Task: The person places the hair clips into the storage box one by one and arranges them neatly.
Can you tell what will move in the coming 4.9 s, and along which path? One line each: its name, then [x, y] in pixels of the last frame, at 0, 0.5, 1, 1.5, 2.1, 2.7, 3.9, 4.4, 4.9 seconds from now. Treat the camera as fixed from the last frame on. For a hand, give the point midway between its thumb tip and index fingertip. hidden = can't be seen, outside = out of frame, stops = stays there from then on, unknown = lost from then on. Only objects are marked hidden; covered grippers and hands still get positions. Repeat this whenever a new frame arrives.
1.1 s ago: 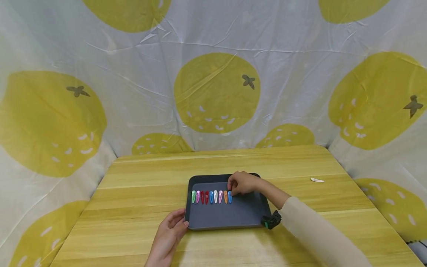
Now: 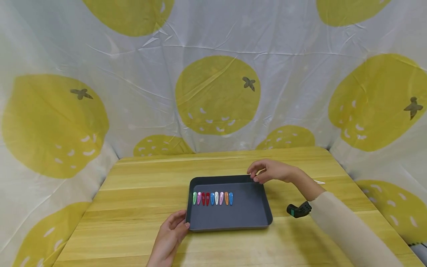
white snap hair clip: [319, 182] [319, 182] [319, 182] [319, 182] [319, 182] [316, 182] [315, 179] [305, 171] [292, 168]
right hand: [247, 178] [265, 168] [281, 163] [302, 164] [314, 174] [312, 182] [307, 178] [300, 170] [288, 166]

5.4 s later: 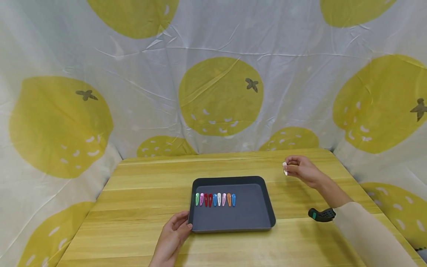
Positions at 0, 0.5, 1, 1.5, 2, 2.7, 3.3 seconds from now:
white snap hair clip: [286, 169] [276, 170] [260, 179] [246, 190] [240, 198] stops
right hand: [280, 167] [271, 168] [254, 176] [241, 186] [235, 195] stops

